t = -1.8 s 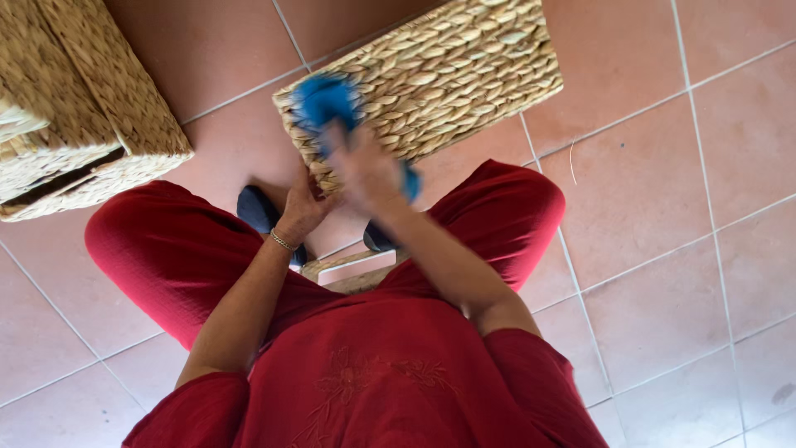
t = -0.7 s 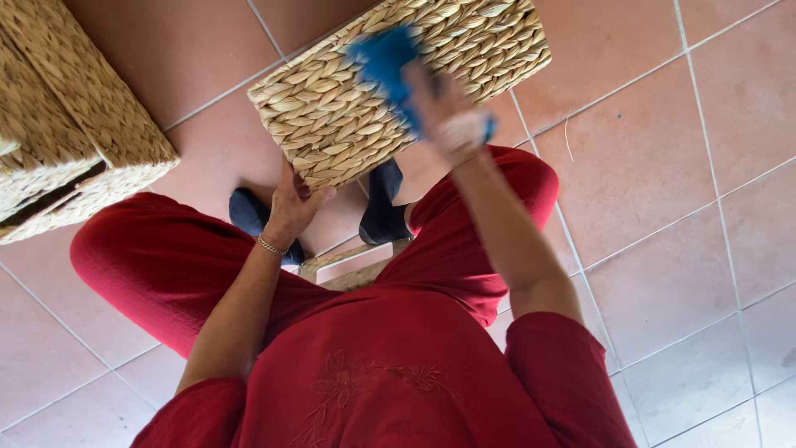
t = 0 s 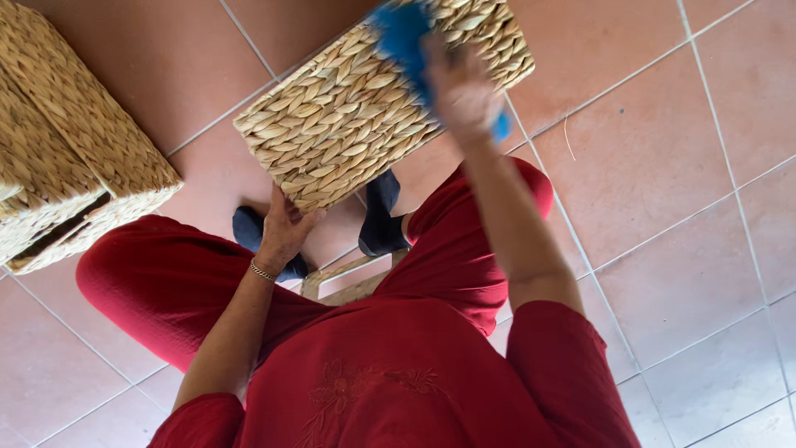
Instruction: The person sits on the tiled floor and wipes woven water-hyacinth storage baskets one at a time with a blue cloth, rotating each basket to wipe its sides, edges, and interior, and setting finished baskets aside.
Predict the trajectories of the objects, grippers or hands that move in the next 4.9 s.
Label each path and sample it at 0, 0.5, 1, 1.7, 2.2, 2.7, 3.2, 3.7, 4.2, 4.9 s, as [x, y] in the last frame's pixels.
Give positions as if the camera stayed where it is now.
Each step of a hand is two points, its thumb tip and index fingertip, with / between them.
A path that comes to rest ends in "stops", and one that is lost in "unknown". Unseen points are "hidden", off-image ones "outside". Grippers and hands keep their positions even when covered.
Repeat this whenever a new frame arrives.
woven water-hyacinth basket: [379, 97] [361, 100] [371, 97] [338, 152] [351, 152] [349, 122] [338, 103] [338, 121] [343, 117] [344, 141]
blue cloth: [413, 47] [509, 48] [367, 135] [420, 31] [392, 33] [307, 152] [282, 219] [352, 74] [422, 15] [413, 38]
left hand: [322, 214]/[283, 171] [293, 218]/[276, 179] [244, 151]/[249, 146] [263, 149]/[267, 178] [288, 158]/[294, 162] [252, 125]/[253, 152] [205, 129]/[254, 113] [251, 119]/[258, 129] [247, 110]/[257, 132] [233, 131]/[260, 166]
right hand: [428, 66]/[437, 50] [505, 22]/[500, 4] [370, 191]/[370, 145] [413, 51]/[429, 3] [398, 49]/outside [343, 168]/[335, 135] [308, 240]/[286, 220] [352, 127]/[353, 78] [413, 13]/outside [408, 9]/outside

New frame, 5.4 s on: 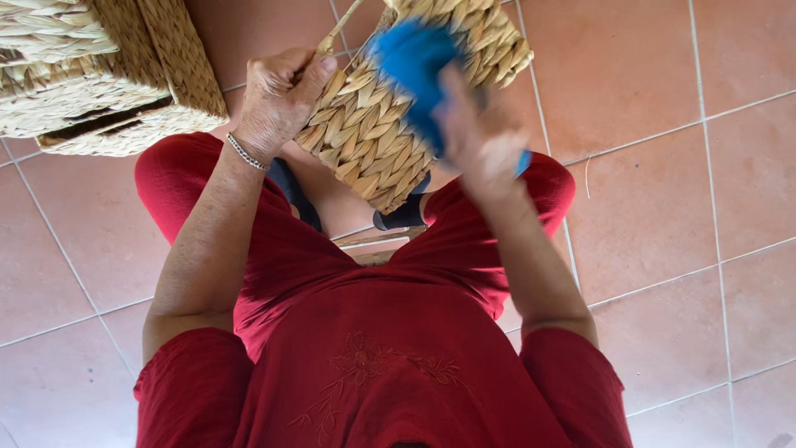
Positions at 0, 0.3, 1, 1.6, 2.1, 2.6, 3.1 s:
woven water-hyacinth basket: [404, 93] [395, 91] [373, 136] [341, 133] [421, 90] [428, 103] [426, 93]
blue cloth: [420, 72] [480, 30] [474, 102] [464, 112] [423, 57] [402, 86] [337, 146]
left hand: [332, 62]/[326, 77] [314, 48]/[309, 60] [288, 89]/[296, 91] [350, 24]/[324, 55] [309, 122]/[305, 133] [329, 122]/[325, 138] [318, 120]/[320, 131]
right hand: [444, 100]/[450, 66] [450, 74]/[471, 38] [471, 87]/[468, 69] [479, 89]/[466, 71] [414, 120]/[414, 73] [425, 114]/[437, 105] [355, 185]/[342, 166]

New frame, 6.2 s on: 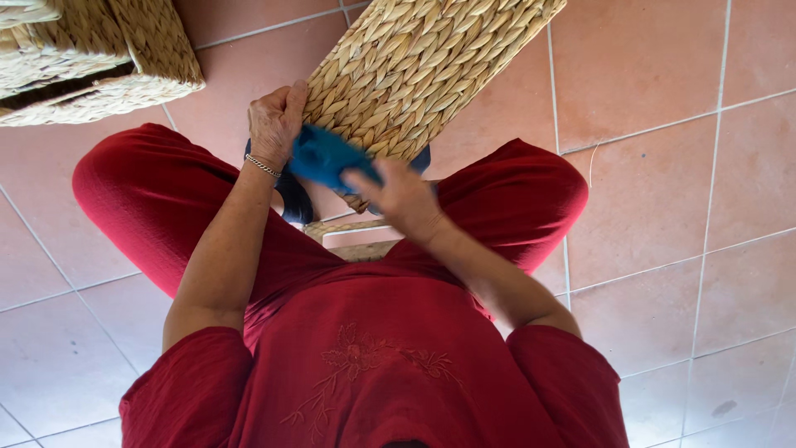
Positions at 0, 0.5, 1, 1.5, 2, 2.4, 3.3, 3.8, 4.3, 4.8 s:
woven water-hyacinth basket: [417, 72] [414, 74] [410, 81] [417, 70] [408, 76] [414, 70] [387, 76] [393, 72] [402, 69] [405, 69]
blue cloth: [333, 159] [440, 30] [482, 5] [339, 148] [478, 43] [393, 105] [330, 180] [454, 47] [418, 101] [434, 79]
left hand: [302, 83]/[298, 109] [303, 79]/[300, 106] [306, 82]/[305, 111] [301, 84]/[296, 113] [301, 81]/[297, 109] [297, 82]/[295, 110] [284, 80]/[281, 109] [292, 74]/[290, 104] [301, 73]/[296, 102] [303, 73]/[299, 104]
right hand: [374, 179]/[368, 164] [434, 91]/[436, 79] [489, 15]/outside [374, 175]/[356, 163] [448, 88]/[497, 37] [405, 162]/[405, 114] [365, 213]/[343, 190] [451, 112]/[459, 53] [440, 141]/[423, 124] [419, 129]/[469, 72]

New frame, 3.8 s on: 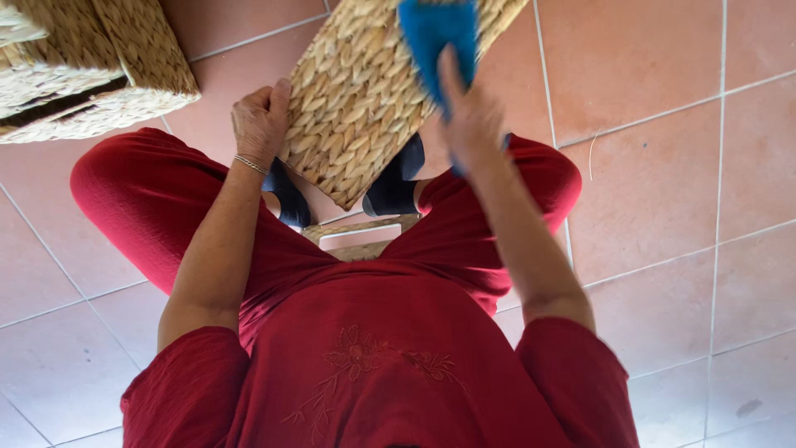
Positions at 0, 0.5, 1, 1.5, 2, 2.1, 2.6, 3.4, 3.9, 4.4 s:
woven water-hyacinth basket: [383, 72] [391, 69] [394, 69] [396, 72] [408, 82] [410, 84] [407, 72] [407, 74] [435, 50] [382, 67]
blue cloth: [440, 44] [405, 99] [420, 76] [486, 8] [408, 27] outside [356, 121] [379, 121] [647, 22] [377, 140]
left hand: [283, 79]/[283, 110] [292, 78]/[289, 107] [293, 78]/[292, 109] [294, 86]/[297, 115] [298, 94]/[302, 127] [298, 93]/[302, 128] [290, 90]/[291, 123] outside [359, 24]/[355, 61] [263, 109]/[292, 98]
right hand: [443, 110]/[445, 49] [427, 137]/[412, 121] [408, 127]/[454, 67] [481, 49]/outside [435, 32]/[443, 9] outside [416, 145]/[376, 120] [410, 150]/[403, 122] [607, 67]/[613, 63] [409, 195]/[395, 151]

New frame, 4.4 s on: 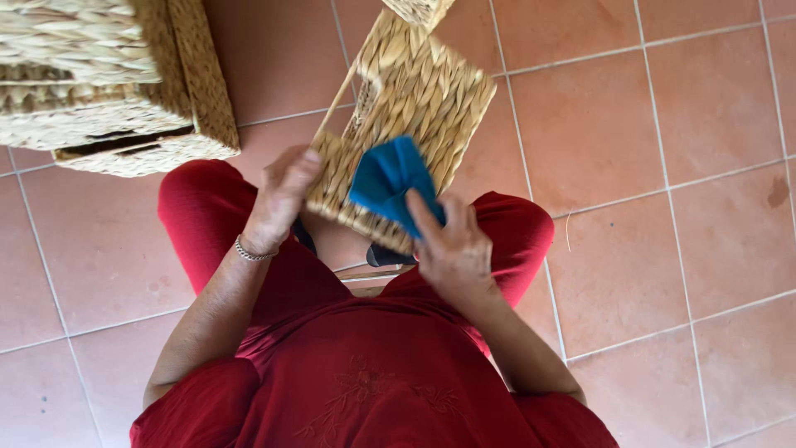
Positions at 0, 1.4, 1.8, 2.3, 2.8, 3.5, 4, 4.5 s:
woven water-hyacinth basket: [400, 134] [426, 169] [408, 180] [418, 152] [427, 141] [417, 145] [414, 152] [407, 163]
blue cloth: [396, 184] [428, 157] [448, 153] [341, 204] [353, 165] [376, 157] [479, 70] [436, 69]
left hand: [303, 155]/[325, 153] [333, 163]/[333, 195] [325, 172]/[321, 195] [313, 139]/[315, 167] [329, 137]/[329, 168] [328, 131]/[331, 145] [323, 135]/[340, 159] [343, 152]/[349, 161]
right hand: [417, 234]/[410, 192] [435, 216]/[437, 178] [463, 188]/[476, 152] [368, 241]/[362, 209] [380, 219]/[376, 177] [406, 206]/[397, 173] [471, 106]/[491, 60] [452, 102]/[462, 54]

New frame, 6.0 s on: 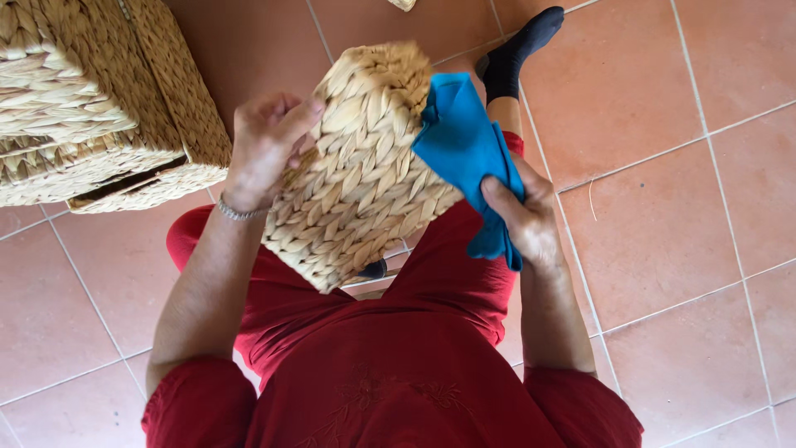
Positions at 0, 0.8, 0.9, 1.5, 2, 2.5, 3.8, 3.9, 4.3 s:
woven water-hyacinth basket: [361, 168] [415, 115] [413, 116] [410, 116] [406, 130] [408, 127] [390, 121] [387, 117] [397, 132]
blue cloth: [468, 152] [389, 190] [397, 167] [361, 210] [462, 55] [387, 119] [347, 205] [348, 209] [480, 55]
left hand: [313, 108]/[310, 125] [326, 179]/[339, 193] [334, 176]/[343, 190] [331, 166]/[335, 165] [334, 165]/[340, 171] [335, 167]/[341, 183] [302, 154]/[305, 177] [301, 154]/[304, 177] [312, 162]/[316, 188]
right hand: [486, 180]/[479, 157] [411, 212]/[397, 188] [427, 175]/[409, 154] [392, 223]/[370, 202] [464, 63]/[471, 25] [425, 128]/[417, 116] [379, 222]/[362, 201] [384, 225]/[362, 205] [481, 64]/[499, 27]

